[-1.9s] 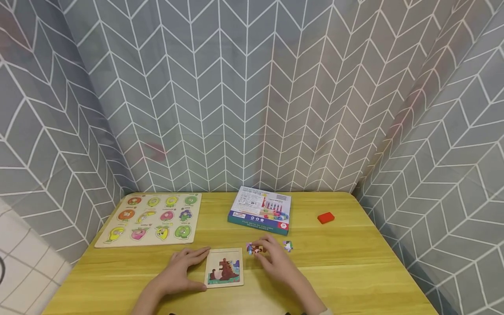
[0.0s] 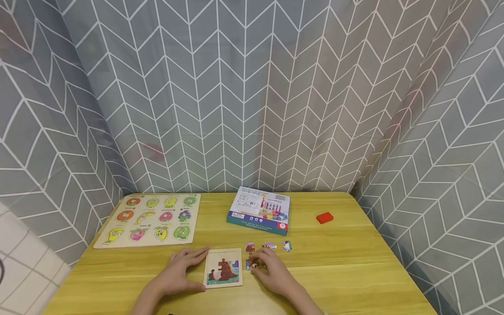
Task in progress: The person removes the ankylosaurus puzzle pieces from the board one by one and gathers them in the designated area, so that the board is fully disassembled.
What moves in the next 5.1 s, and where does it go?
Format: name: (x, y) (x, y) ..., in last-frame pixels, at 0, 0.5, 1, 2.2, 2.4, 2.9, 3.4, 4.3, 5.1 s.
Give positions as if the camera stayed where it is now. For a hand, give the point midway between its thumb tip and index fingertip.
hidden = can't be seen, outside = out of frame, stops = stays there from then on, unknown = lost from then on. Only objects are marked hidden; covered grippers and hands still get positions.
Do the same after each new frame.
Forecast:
right hand: (247, 266) (247, 263) (244, 249) (219, 258) (219, 262) (220, 263) stops

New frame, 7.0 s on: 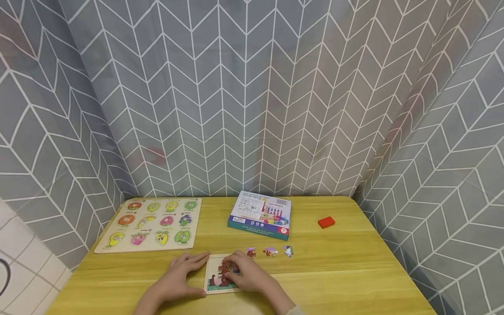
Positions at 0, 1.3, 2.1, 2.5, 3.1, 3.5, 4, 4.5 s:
dark brown puzzle piece: (225, 270) (258, 259) (272, 268) (273, 269) (273, 268) (273, 269) (272, 268) hidden
right hand: (220, 271) (255, 258) (269, 270) (270, 270) (270, 270) (269, 271) (269, 266) (251, 255)

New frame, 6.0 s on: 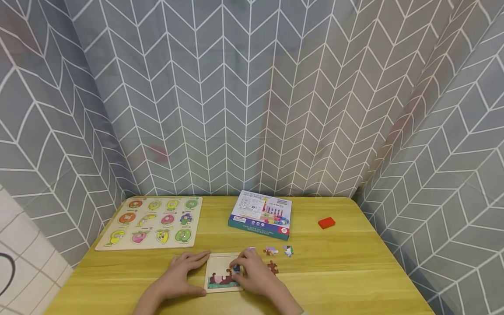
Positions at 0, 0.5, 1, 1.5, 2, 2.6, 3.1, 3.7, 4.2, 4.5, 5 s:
blue and purple puzzle piece with a brown tab: (235, 270) (235, 270) (235, 269) (235, 269) (235, 268) (235, 258) (241, 258) (286, 253) (293, 266) stops
right hand: (227, 275) (229, 274) (229, 274) (229, 273) (230, 271) (231, 260) (240, 259) (283, 255) (292, 268) stops

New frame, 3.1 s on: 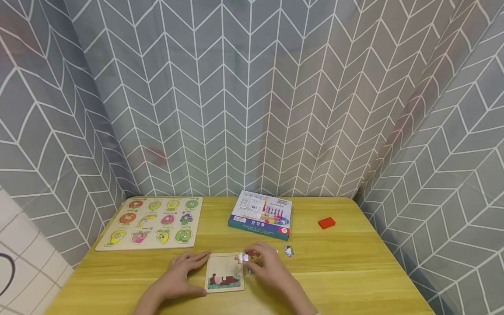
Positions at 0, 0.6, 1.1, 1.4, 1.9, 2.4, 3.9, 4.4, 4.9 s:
blue and purple puzzle piece with a brown tab: (242, 258) (287, 253) (293, 266) (293, 267) (293, 266) (293, 266) hidden (293, 266) (293, 266)
right hand: (240, 259) (283, 255) (292, 268) (291, 269) (291, 268) (291, 268) (261, 252) (227, 258) (208, 277)

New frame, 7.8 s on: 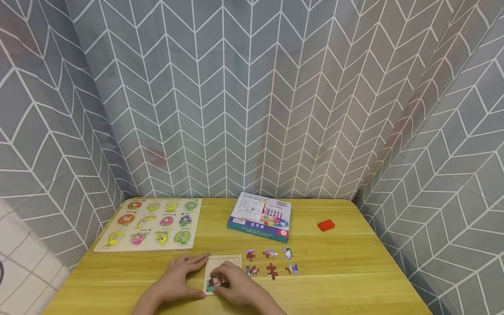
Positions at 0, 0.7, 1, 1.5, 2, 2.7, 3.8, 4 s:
teal and brown corner puzzle piece: (213, 284) (216, 274) (217, 268) (238, 271) (258, 283) (253, 291) stops
right hand: (208, 286) (210, 274) (213, 268) (233, 270) (253, 283) (248, 294) stops

